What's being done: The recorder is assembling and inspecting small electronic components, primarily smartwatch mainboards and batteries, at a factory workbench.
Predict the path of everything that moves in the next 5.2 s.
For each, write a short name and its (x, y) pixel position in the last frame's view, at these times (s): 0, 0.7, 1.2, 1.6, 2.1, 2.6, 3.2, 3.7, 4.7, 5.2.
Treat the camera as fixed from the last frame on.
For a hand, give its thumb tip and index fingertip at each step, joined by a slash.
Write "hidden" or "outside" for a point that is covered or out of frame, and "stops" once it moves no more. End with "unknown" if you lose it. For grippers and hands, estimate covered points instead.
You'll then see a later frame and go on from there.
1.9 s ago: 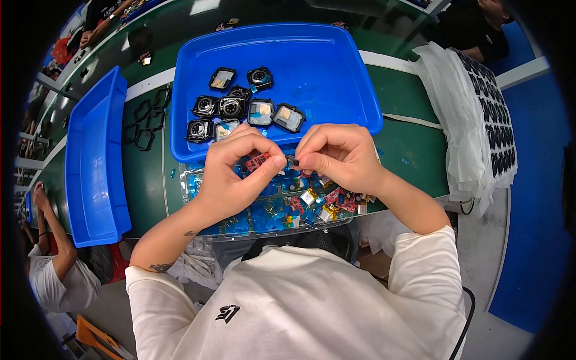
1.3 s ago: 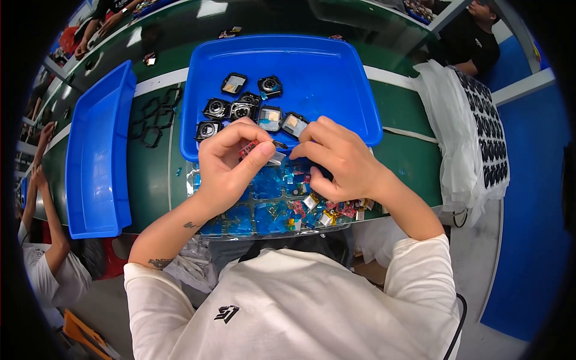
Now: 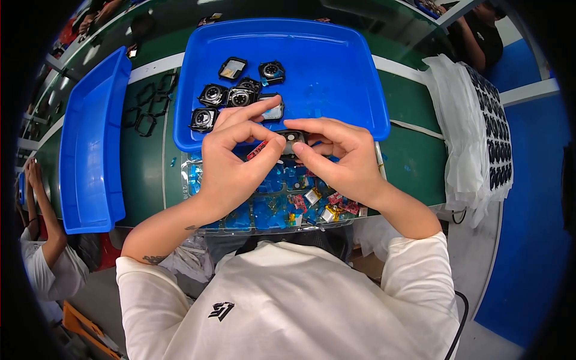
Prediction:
red circuit board with battery: (257, 150) (288, 145) (300, 141) (300, 143) (343, 50) (399, 46) (378, 38) stops
black smartwatch casing: (292, 140) (301, 138) (312, 135) (306, 140) (347, 41) (400, 45) (381, 39) stops
red circuit board with battery: hidden hidden hidden hidden hidden hidden (332, 180) (318, 164) (302, 160) (304, 152)
left hand: (280, 144)/(278, 142) (284, 145)/(284, 138) (289, 156)/(285, 152) (290, 154)/(286, 151) (284, 154)/(265, 154) (283, 131)/(278, 152) (284, 141)/(277, 158) (290, 151)/(289, 147) (289, 165)/(294, 153) (287, 157)/(285, 147)
right hand: (298, 147)/(288, 124) (310, 133)/(303, 117) (308, 137)/(314, 125) (304, 150)/(316, 139) (355, 47)/(348, 41) (400, 37)/(408, 40) (335, 168)/(329, 162) (327, 172)/(324, 161) (314, 161)/(313, 153) (318, 158)/(316, 150)

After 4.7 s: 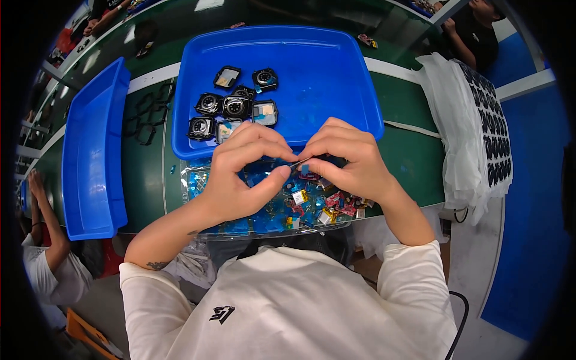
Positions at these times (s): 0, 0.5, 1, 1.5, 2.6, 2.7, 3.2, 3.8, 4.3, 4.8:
red circuit board with battery: (297, 164) (300, 156) (288, 147) (272, 165) (237, 129) (234, 131) (226, 129) (242, 143) (243, 146) (248, 146)
black smartwatch casing: (265, 113) (265, 113) (265, 113) (265, 113) (265, 113) (265, 113) (267, 112) (289, 110) (274, 131) (275, 132)
left hand: (284, 169)/(289, 158) (282, 162)/(279, 152) (273, 147)/(268, 145) (291, 173)/(290, 163) (236, 112)/(242, 110) (233, 110)/(240, 109) (247, 113)/(251, 112) (270, 135)/(267, 136) (269, 138)/(267, 136) (274, 138)/(272, 133)
right hand: (309, 164)/(307, 157) (313, 162)/(310, 154) (337, 145)/(327, 140) (309, 156)/(302, 145) (308, 152)/(309, 143) (305, 129)/(302, 122) (279, 112)/(281, 103) (302, 111)/(299, 93) (282, 139)/(276, 117) (287, 133)/(280, 120)

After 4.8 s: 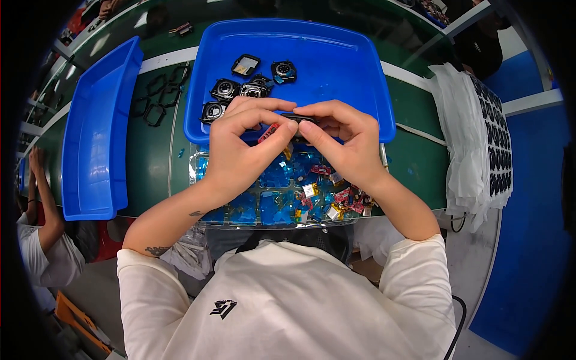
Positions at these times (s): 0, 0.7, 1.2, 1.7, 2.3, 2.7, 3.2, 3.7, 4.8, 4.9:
red circuit board with battery: (269, 133) (296, 123) (306, 125) (338, 38) (386, 40) stops
black smartwatch casing: (298, 121) (309, 115) (311, 123) (341, 37) (386, 41) stops
red circuit board with battery: (320, 169) (320, 169) (320, 169) (320, 169) (320, 169) (320, 170) (313, 164) (295, 141) (289, 153) (288, 152)
left hand: (290, 130)/(289, 124) (296, 138)/(289, 137) (296, 140)/(290, 145) (299, 145)/(275, 158) (299, 134)/(284, 149) (303, 144)/(288, 148) (304, 170)/(322, 133) (300, 152)/(302, 133) (301, 160)/(305, 154) (301, 160)/(304, 155)
right hand: (304, 125)/(298, 112) (314, 114)/(312, 102) (307, 131)/(313, 115) (348, 40)/(345, 40) (394, 31)/(393, 32) (338, 175)/(333, 164) (327, 166)/(332, 160) (319, 152)/(321, 139) (320, 145)/(320, 151) (321, 139)/(320, 145)

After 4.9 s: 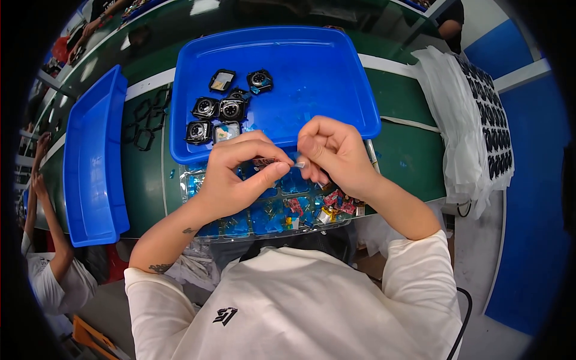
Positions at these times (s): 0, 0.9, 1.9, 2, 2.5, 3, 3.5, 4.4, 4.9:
red circuit board with battery: (266, 163) (237, 145) (240, 146) (242, 146) (241, 147) (273, 131) (281, 142) (373, 32) (376, 42)
black smartwatch casing: (260, 81) (260, 81) (282, 130) (282, 133) (279, 139) (289, 126) (293, 135) (378, 33) (385, 43)
left hand: (283, 168)/(286, 163) (269, 143)/(269, 139) (270, 141)/(269, 138) (271, 141)/(271, 139) (268, 141)/(271, 140) (269, 138)/(270, 132) (278, 146)/(279, 145) (273, 141)/(262, 137) (275, 141)/(268, 135)
right hand: (299, 145)/(300, 151) (293, 150)/(313, 159) (288, 129)/(277, 111) (285, 138)/(275, 119) (279, 142)/(271, 123) (293, 119)/(290, 108) (290, 135)/(290, 121) (377, 24)/(376, 28) (385, 34)/(385, 36)

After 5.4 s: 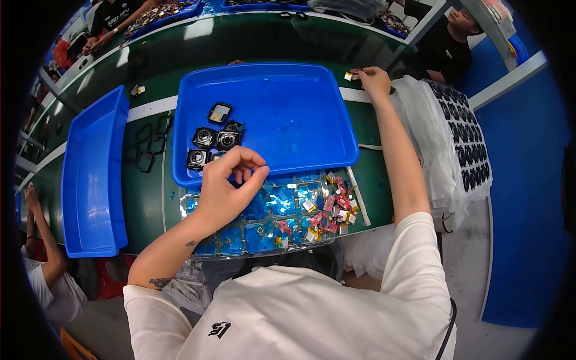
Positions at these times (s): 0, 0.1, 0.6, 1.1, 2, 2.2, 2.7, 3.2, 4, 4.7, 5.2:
red circuit board with battery: (355, 74) (355, 77) (338, 82) (338, 82) (338, 82) (338, 82) hidden hidden hidden hidden hidden
black smartwatch casing: (363, 75) (363, 78) (343, 86) (343, 86) (343, 86) hidden hidden hidden hidden hidden hidden
bunch of red circuit boards with batteries: (339, 196) (339, 196) (339, 196) (339, 196) (303, 195) (277, 198) stops
red circuit board with battery: hidden hidden hidden hidden hidden (312, 232) (307, 235) (274, 205) (281, 195) (274, 192) (278, 195)
left hand: (264, 170)/(260, 166) (264, 173)/(260, 168) (263, 168)/(261, 162) (264, 168)/(262, 161) (238, 161)/(239, 155) unknown
right hand: (361, 71)/(365, 71) (360, 76)/(362, 77) (346, 133)/(331, 113) (348, 238)/(329, 194) (316, 205)/(306, 177) (313, 203)/(306, 172) (294, 242)/(296, 232) (282, 211)/(278, 199) (276, 200)/(284, 186) (279, 191)/(277, 185) (295, 193)/(295, 190)

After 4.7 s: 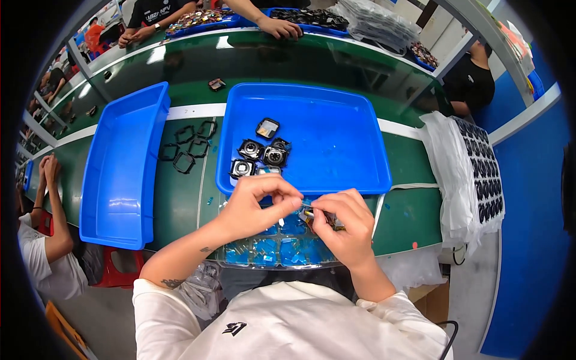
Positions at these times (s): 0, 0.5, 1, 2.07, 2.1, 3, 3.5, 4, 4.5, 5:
black smartwatch casing: (267, 129) (267, 129) (267, 129) (267, 129) (267, 129) (264, 128) (287, 143) (281, 171) (282, 163) (289, 164)
red circuit board with battery: (313, 212) (316, 216) (318, 212) (317, 230) (316, 231) (280, 207) (249, 178) (252, 176) (262, 173) (279, 166)
left hand: (296, 203)/(295, 200) (302, 217)/(300, 212) (306, 217)/(307, 209) (309, 231)/(311, 225) (309, 231)/(311, 225) (298, 216)/(296, 214) (274, 179)/(270, 176) (272, 174)/(272, 172) (271, 171)/(270, 160) (273, 173)/(273, 168)
right hand: (318, 212)/(319, 207) (331, 215)/(333, 212) (329, 216)/(326, 205) (326, 226)/(328, 229) (325, 226)/(328, 229) (281, 132)/(279, 116) (287, 148)/(280, 135) (286, 179)/(277, 162) (290, 158)/(282, 147) (289, 162)/(286, 150)

